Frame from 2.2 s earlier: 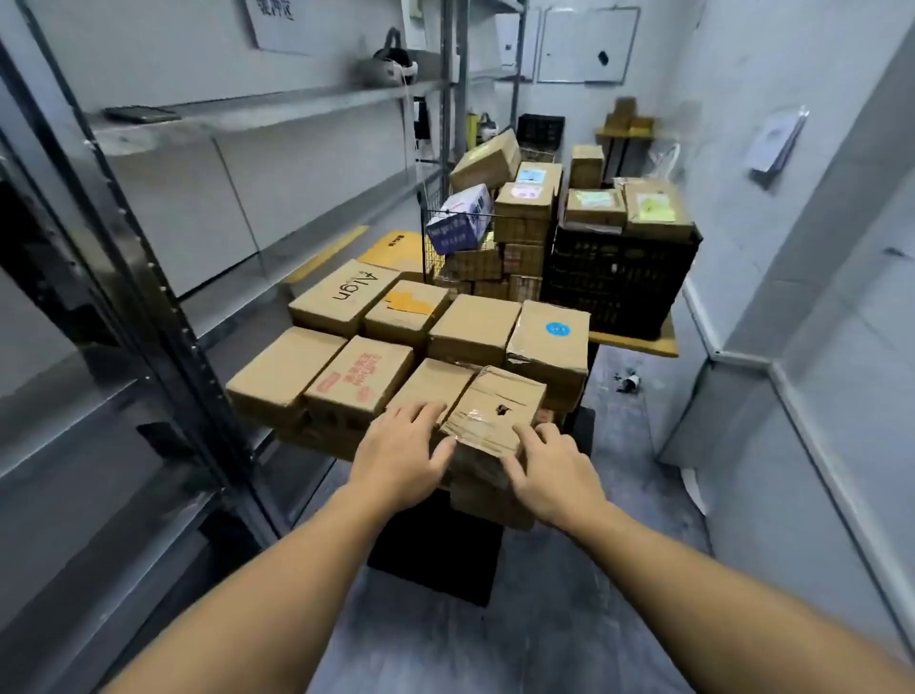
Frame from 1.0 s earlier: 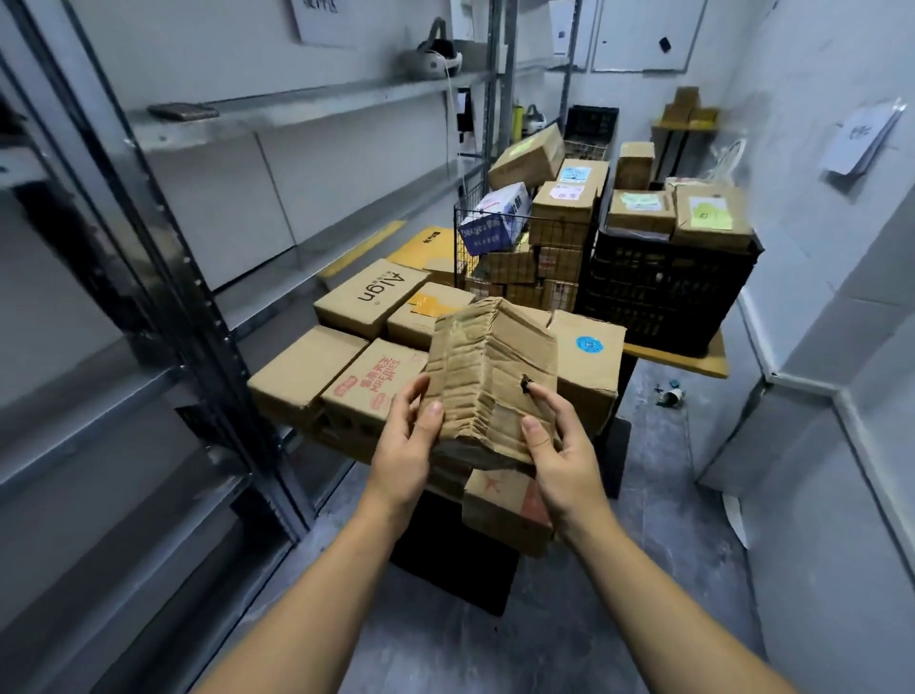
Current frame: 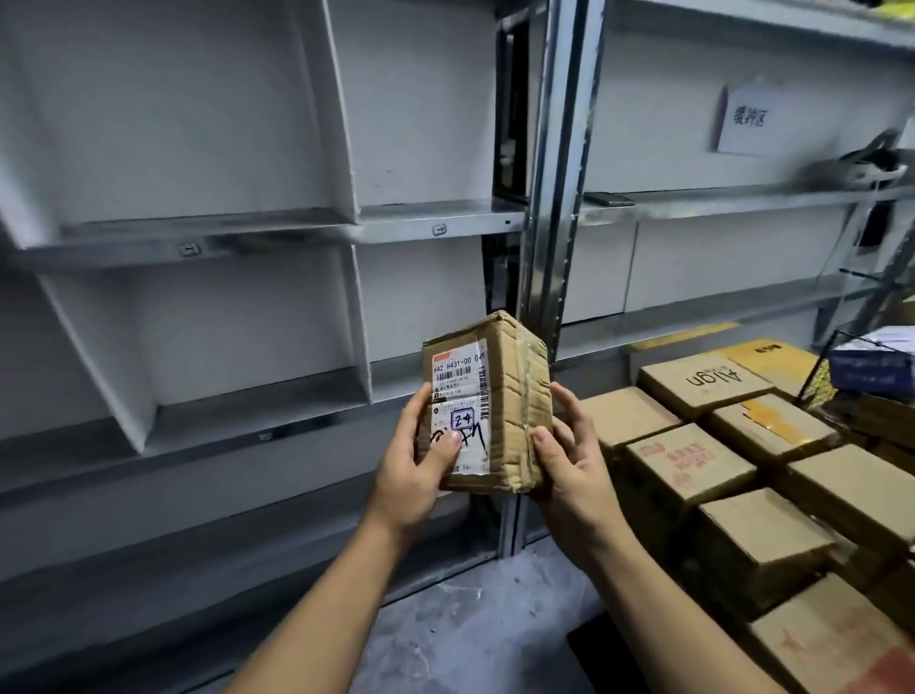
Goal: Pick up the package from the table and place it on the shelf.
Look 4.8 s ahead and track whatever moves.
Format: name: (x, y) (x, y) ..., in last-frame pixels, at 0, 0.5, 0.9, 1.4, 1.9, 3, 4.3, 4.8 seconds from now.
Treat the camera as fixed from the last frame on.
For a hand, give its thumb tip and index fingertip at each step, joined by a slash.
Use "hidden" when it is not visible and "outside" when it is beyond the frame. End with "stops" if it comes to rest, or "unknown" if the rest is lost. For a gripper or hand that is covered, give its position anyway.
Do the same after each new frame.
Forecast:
crumpled taped cardboard box: (486, 405) (241, 377) (169, 386) (315, 358) (419, 321) (393, 348) stops
left hand: (460, 439)/(439, 389) (218, 419)/(182, 357) (147, 429)/(102, 362) (274, 389)/(263, 344) (373, 346)/(370, 322) (378, 355)/(377, 339) (461, 376)/(468, 354) (645, 449)/(662, 427)
right hand: (532, 430)/(544, 387) (289, 386)/(300, 354) (173, 410)/(208, 357) (320, 378)/(348, 340) (426, 336)/(440, 303) (402, 362)/(412, 337) (513, 389)/(531, 380) (712, 503)/(741, 494)

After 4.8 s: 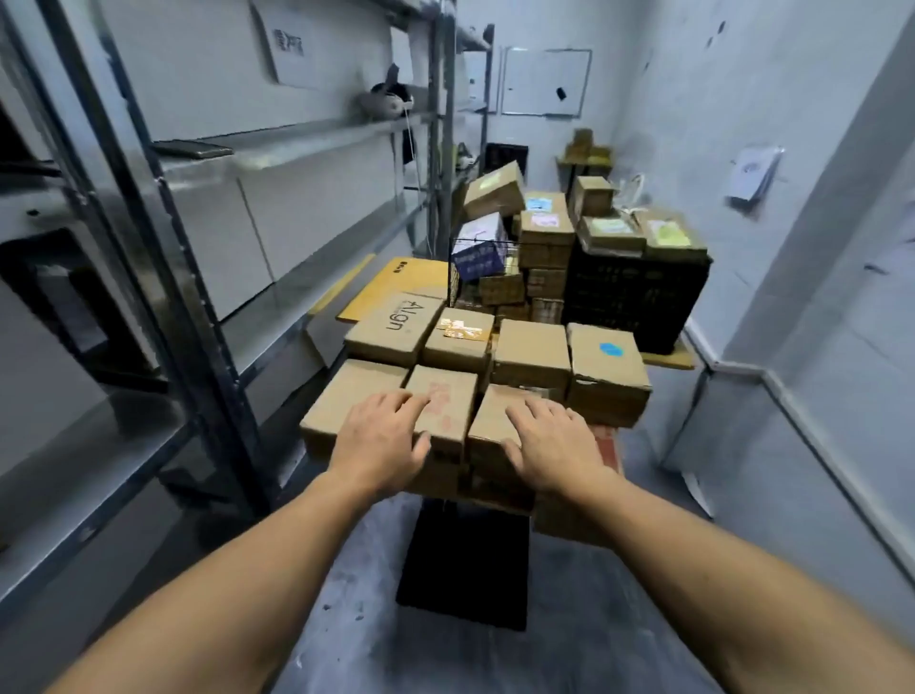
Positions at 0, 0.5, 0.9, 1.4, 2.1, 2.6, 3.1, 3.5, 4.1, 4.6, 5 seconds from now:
small cardboard box with yellow-marked label: (503, 421) (503, 421) (503, 421) (524, 404) (480, 360) (338, 383) (160, 428) (63, 457) (41, 402) (20, 431) (30, 439)
left hand: (431, 430)/(426, 396) (484, 425)/(473, 403) (483, 426)/(470, 404) (505, 423)/(489, 397) (455, 375)/(442, 356) (319, 423)/(301, 390) (138, 481)/(103, 440) (64, 504)/(11, 467) (16, 460)/outside outside outside
right hand: (500, 436)/(508, 412) (516, 431)/(520, 416) (504, 425)/(511, 405) (536, 421)/(533, 392) (501, 388)/(495, 351) (346, 402)/(346, 356) (201, 439)/(201, 390) (113, 455)/(108, 406) (68, 414)/(67, 367) (51, 436)/(43, 403) (71, 448)/(57, 410)

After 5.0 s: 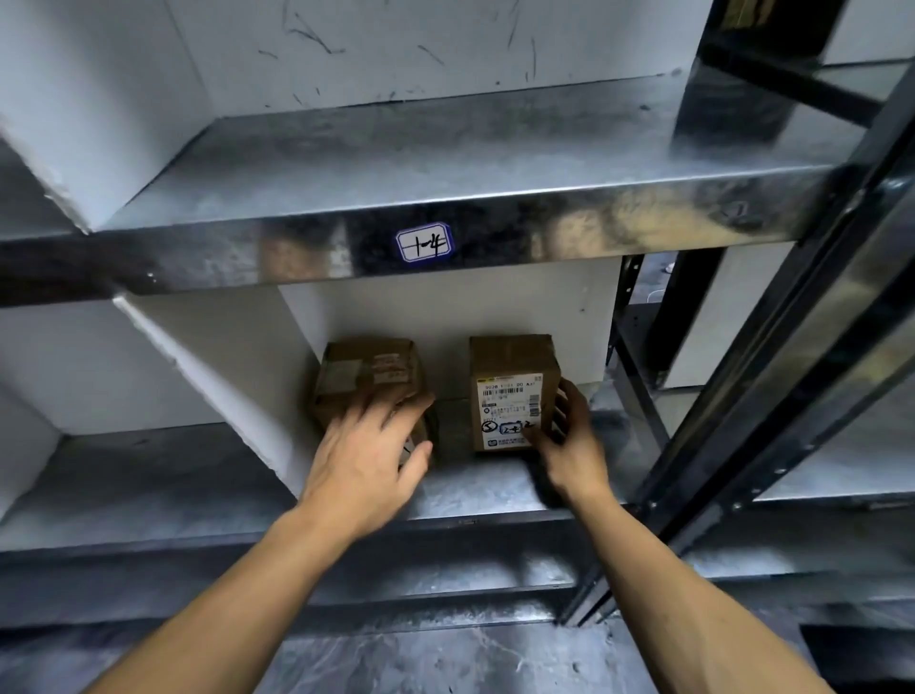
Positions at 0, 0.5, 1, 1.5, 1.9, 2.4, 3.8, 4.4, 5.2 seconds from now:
left hand: (425, 446)/(422, 401) (420, 437)/(419, 387) (413, 517)/(424, 453) outside unknown
right hand: (525, 432)/(550, 384) (525, 436)/(560, 391) (525, 542)/(553, 509) outside unknown

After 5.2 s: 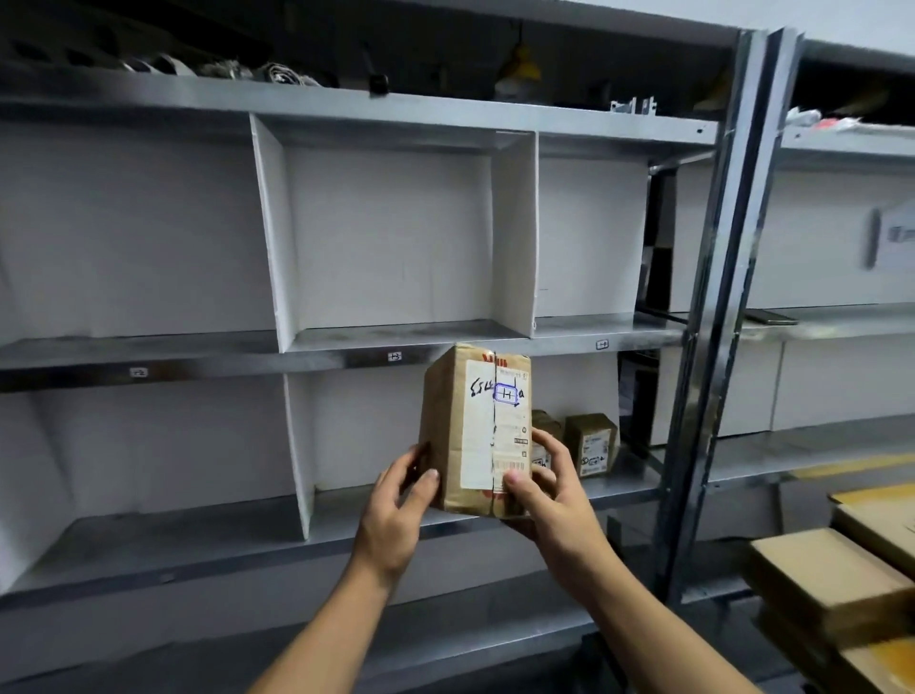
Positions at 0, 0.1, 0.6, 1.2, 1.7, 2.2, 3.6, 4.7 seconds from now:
cardboard box with red print: (479, 431) (481, 435) (469, 423) (242, 412) outside outside outside outside
left hand: (437, 474)/(433, 443) (451, 475)/(443, 440) (438, 471)/(422, 429) (165, 488)/(149, 448) outside outside outside outside
right hand: (501, 474)/(521, 431) (497, 480)/(522, 426) (469, 459)/(500, 412) (252, 445)/(284, 394) outside outside outside outside

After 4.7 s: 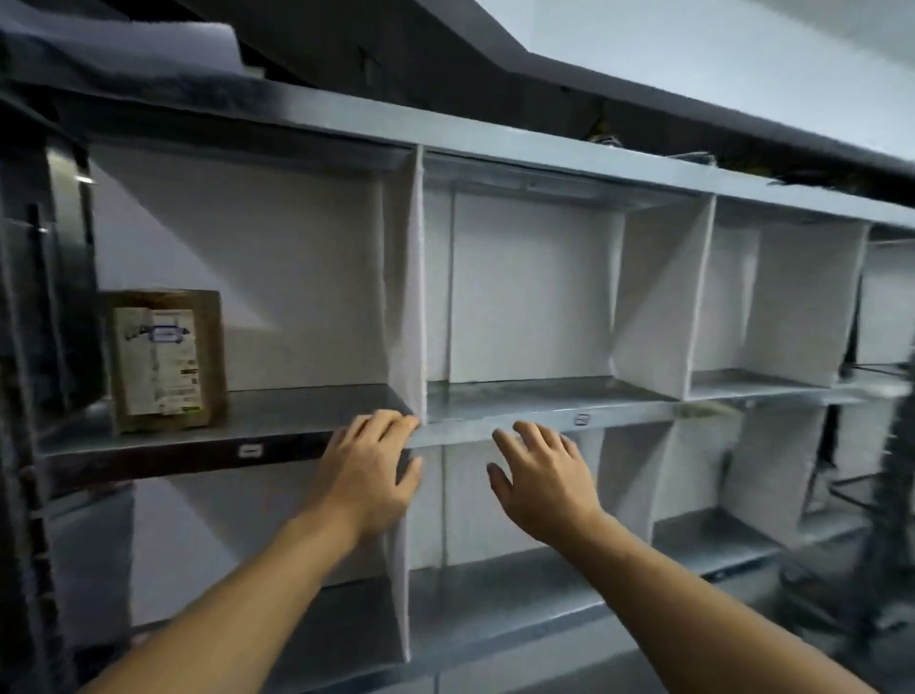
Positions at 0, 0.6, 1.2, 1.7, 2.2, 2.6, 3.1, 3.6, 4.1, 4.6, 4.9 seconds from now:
left hand: (417, 460)/(413, 429) (896, 536)/(876, 494) outside outside outside outside outside outside outside outside outside
right hand: (491, 470)/(500, 441) outside outside outside outside outside outside outside outside outside outside

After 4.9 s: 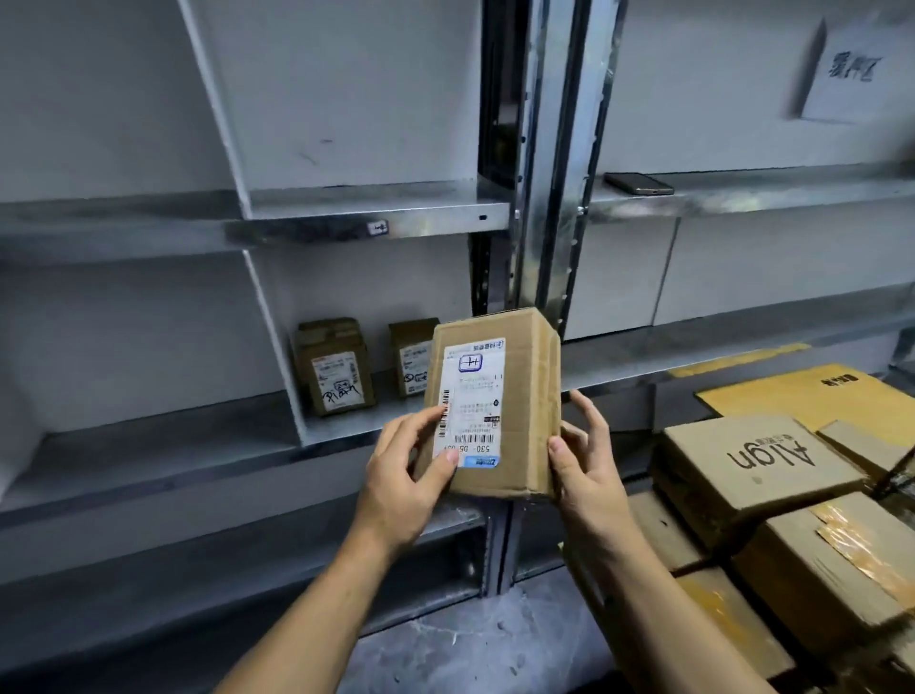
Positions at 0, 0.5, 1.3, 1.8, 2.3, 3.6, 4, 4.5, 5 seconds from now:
plain cardboard box with blue-marked label: (490, 405) (147, 411) outside hidden hidden outside outside outside outside
left hand: (452, 453)/(446, 409) (124, 479)/(97, 427) unknown
right hand: (542, 437)/(561, 394) (172, 462)/(215, 383) outside outside unknown

